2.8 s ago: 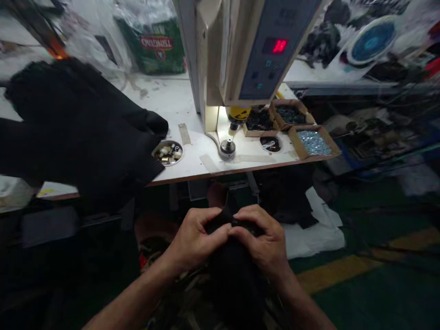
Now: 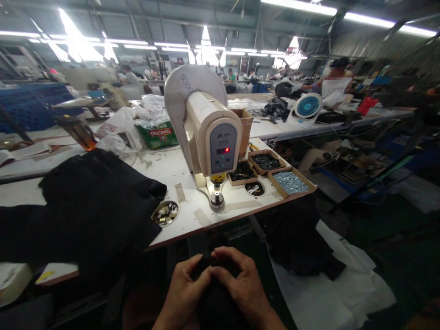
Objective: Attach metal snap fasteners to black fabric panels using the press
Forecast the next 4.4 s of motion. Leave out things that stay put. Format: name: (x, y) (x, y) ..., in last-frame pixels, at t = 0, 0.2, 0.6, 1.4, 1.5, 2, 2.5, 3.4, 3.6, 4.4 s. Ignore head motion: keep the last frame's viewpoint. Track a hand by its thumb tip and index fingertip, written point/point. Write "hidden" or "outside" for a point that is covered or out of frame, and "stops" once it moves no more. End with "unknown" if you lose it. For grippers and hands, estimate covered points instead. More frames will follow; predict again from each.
black fabric panel: (216, 303) (215, 305) (213, 303) (219, 322) (220, 323) (218, 325) (214, 326) (215, 328) stops
left hand: (216, 266)/(216, 271) (215, 267)/(214, 273) (212, 268)/(211, 276) (213, 270)/(214, 279) (213, 271)/(214, 278) (211, 271)/(209, 282) (210, 272)/(206, 285) (210, 273)/(207, 286) (211, 274)/(206, 288) (211, 275)/(206, 289)
right hand: (213, 269)/(214, 255) (213, 265)/(217, 256) (210, 267)/(216, 257) (215, 270)/(221, 253) stops

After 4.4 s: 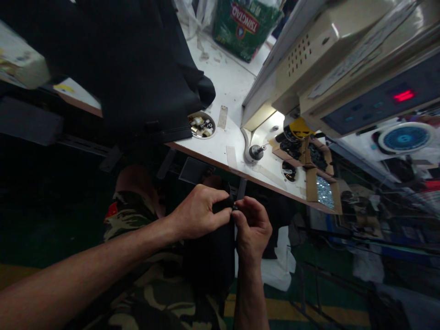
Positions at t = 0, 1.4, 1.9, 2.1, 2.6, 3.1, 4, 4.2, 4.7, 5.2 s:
black fabric panel: (212, 249) (216, 251) (215, 251) (214, 252) (216, 250) (219, 250) stops

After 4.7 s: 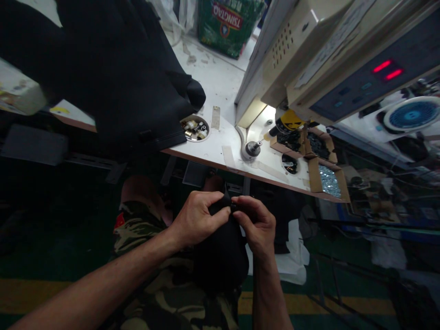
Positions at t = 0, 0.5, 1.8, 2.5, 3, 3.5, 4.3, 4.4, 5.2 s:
right hand: (233, 213)/(238, 202) (233, 213)/(238, 202) (230, 212)/(234, 202) (231, 209)/(237, 203) (228, 211)/(236, 206) (226, 212)/(234, 203) (222, 214)/(233, 197) (225, 211)/(232, 204) (225, 215)/(233, 199)

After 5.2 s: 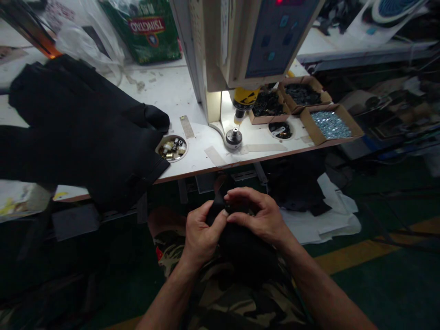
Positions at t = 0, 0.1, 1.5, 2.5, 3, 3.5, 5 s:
right hand: (228, 217)/(228, 199) (226, 216)/(230, 205) (224, 218)/(227, 196) (225, 224)/(228, 195) (227, 219)/(224, 193) (228, 216)/(224, 195) (232, 219)/(226, 214)

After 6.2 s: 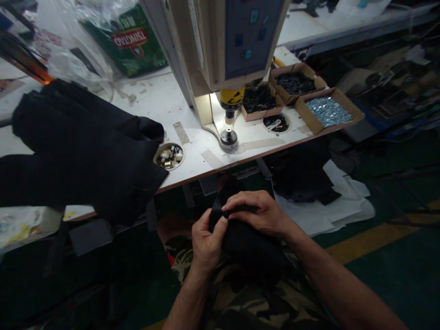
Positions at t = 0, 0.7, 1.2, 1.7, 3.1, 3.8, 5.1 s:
black fabric panel: (247, 243) (248, 244) (247, 242) (248, 244) (238, 268) (251, 271) (254, 274)
left hand: (226, 217)/(226, 215) (228, 216)/(228, 216) (228, 214)/(228, 216) (233, 213)/(235, 215) (257, 230)/(252, 237) (269, 245)/(269, 252) (273, 245)/(269, 250)
right hand: (231, 217)/(225, 212) (229, 220)/(225, 207) (231, 219)/(224, 208) (238, 217)/(230, 206) (261, 232)/(261, 225) (278, 243)/(277, 239) (281, 242)/(279, 237)

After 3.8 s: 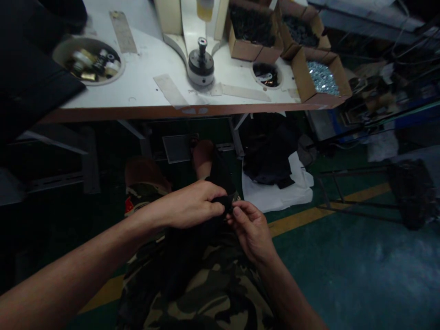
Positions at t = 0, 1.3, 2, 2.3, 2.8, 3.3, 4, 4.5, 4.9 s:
black fabric panel: (192, 238) (197, 241) (198, 239) (202, 240) stops
left hand: (222, 210)/(220, 218) (227, 211)/(221, 217) (219, 207)/(210, 215) (220, 209)/(210, 217) (222, 210)/(211, 219) (222, 209)/(208, 216) stops
right hand: (234, 210)/(234, 206) (237, 209)/(236, 204) (226, 209)/(224, 204) (225, 213)/(224, 209) (226, 218)/(226, 207) (224, 214)/(226, 203) (227, 214)/(226, 206) (227, 216)/(225, 209) (224, 213)/(224, 206)

